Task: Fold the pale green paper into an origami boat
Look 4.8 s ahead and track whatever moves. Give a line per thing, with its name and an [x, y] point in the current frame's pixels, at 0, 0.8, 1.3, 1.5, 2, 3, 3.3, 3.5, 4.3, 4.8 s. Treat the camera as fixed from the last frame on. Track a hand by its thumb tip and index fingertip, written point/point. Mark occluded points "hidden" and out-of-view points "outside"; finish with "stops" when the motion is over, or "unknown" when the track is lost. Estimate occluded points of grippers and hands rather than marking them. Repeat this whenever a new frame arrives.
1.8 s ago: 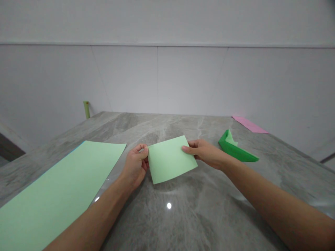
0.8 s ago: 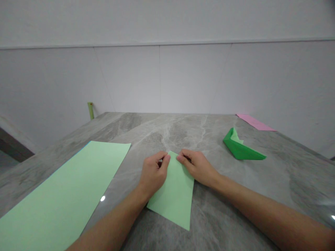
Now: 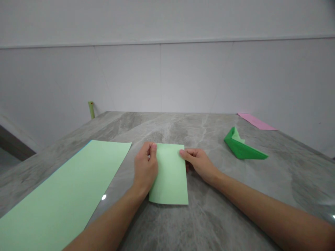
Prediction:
small folded pale green paper: [170, 173] [162, 149] [181, 182] [184, 181] [205, 140] [181, 153] [184, 166] [187, 181] [180, 161] [176, 157]
left hand: [155, 144]/[157, 152] [158, 143]/[157, 142] [183, 167]/[181, 173] [184, 169]/[183, 177] [178, 154]/[179, 154] [171, 152]/[172, 148] [179, 160]/[182, 158] [184, 168]/[177, 177] [163, 151]/[158, 163] [159, 145]/[158, 158]
right hand: [180, 150]/[183, 163] [177, 177]/[181, 178] [182, 152]/[182, 155] [183, 151]/[191, 160] [211, 122]/[213, 128] [214, 127]/[212, 124] [185, 155]/[181, 154] [177, 160]/[175, 163] [195, 139]/[194, 143] [183, 144]/[184, 150]

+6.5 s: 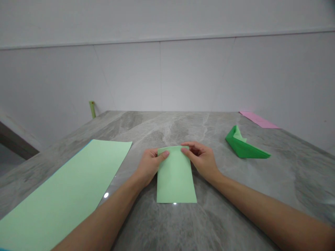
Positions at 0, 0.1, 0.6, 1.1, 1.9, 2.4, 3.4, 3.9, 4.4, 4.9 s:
small folded pale green paper: [175, 174] [175, 174] [177, 176] [177, 175] [178, 174] [182, 174] [184, 173] [185, 172] [186, 170] [186, 167]
left hand: [171, 153]/[172, 158] [171, 153]/[172, 159] [166, 144]/[170, 155] [162, 146]/[161, 152] [164, 145]/[162, 151] [165, 145]/[163, 151] [168, 148]/[165, 152] [168, 148]/[166, 153] [171, 151]/[167, 156] [172, 153]/[169, 158]
right hand: [182, 150]/[181, 147] [182, 150]/[181, 147] [181, 150]/[181, 153] [181, 150]/[182, 152] [182, 150]/[182, 152] [182, 150]/[181, 157] [179, 154]/[181, 158] [179, 154]/[183, 158] [181, 151]/[184, 156] [182, 149]/[185, 154]

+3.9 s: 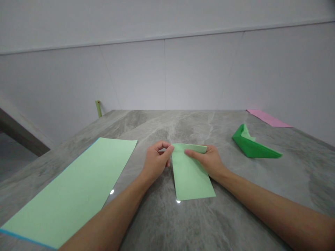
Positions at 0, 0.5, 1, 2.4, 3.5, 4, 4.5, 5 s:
small folded pale green paper: [191, 171] [192, 168] [192, 166] [198, 153] [190, 173] [187, 171] [184, 170] [183, 169]
left hand: [174, 146]/[171, 151] [176, 149]/[173, 154] [178, 151]/[174, 156] [175, 150]/[173, 157] [182, 154]/[181, 158] [178, 149]/[177, 157] [173, 145]/[170, 157] [172, 145]/[169, 157]
right hand: [185, 152]/[189, 157] [186, 149]/[190, 155] [187, 147]/[191, 153] [195, 139]/[196, 142] [186, 151]/[187, 156] [186, 151]/[186, 157] [185, 153]/[182, 149] [189, 148]/[186, 143]

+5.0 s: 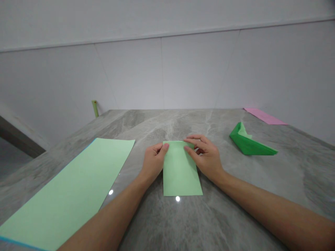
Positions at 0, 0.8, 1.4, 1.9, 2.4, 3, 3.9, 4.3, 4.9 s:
small folded pale green paper: [181, 168] [176, 170] [202, 180] [196, 184] [195, 184] [193, 186] stops
left hand: [170, 144]/[166, 157] [164, 140]/[163, 152] [182, 172]/[184, 168] [183, 180]/[184, 164] [183, 190]/[179, 157] [185, 194]/[174, 155] [187, 198]/[175, 155] [186, 207]/[176, 156] unknown
right hand: [187, 147]/[184, 142] [181, 156]/[182, 164] [198, 160]/[196, 162] [197, 173]/[185, 158] [198, 183]/[179, 163] [198, 185]/[178, 168] [194, 186]/[177, 169] stops

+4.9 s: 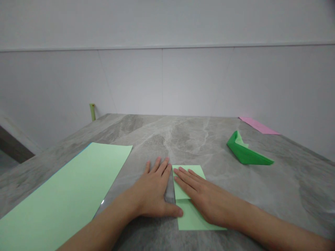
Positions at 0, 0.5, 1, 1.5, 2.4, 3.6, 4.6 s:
right hand: [191, 198]/[173, 178] [191, 198]/[172, 180] [190, 198]/[173, 187] [188, 200]/[174, 190] [189, 200]/[175, 192] [188, 201]/[174, 194] [187, 204]/[175, 198]

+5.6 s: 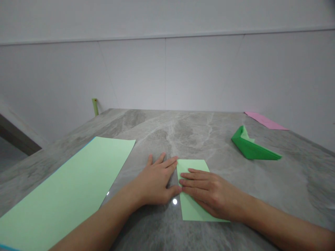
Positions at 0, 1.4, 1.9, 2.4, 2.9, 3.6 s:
left hand: [182, 192]/[181, 163] [180, 185]/[180, 170] [180, 183]/[180, 178] [179, 184]/[180, 176] stops
right hand: [192, 194]/[179, 192] [190, 188]/[179, 187] [190, 189]/[178, 186] [190, 191]/[180, 189] [189, 168]/[178, 153] [183, 171]/[174, 163]

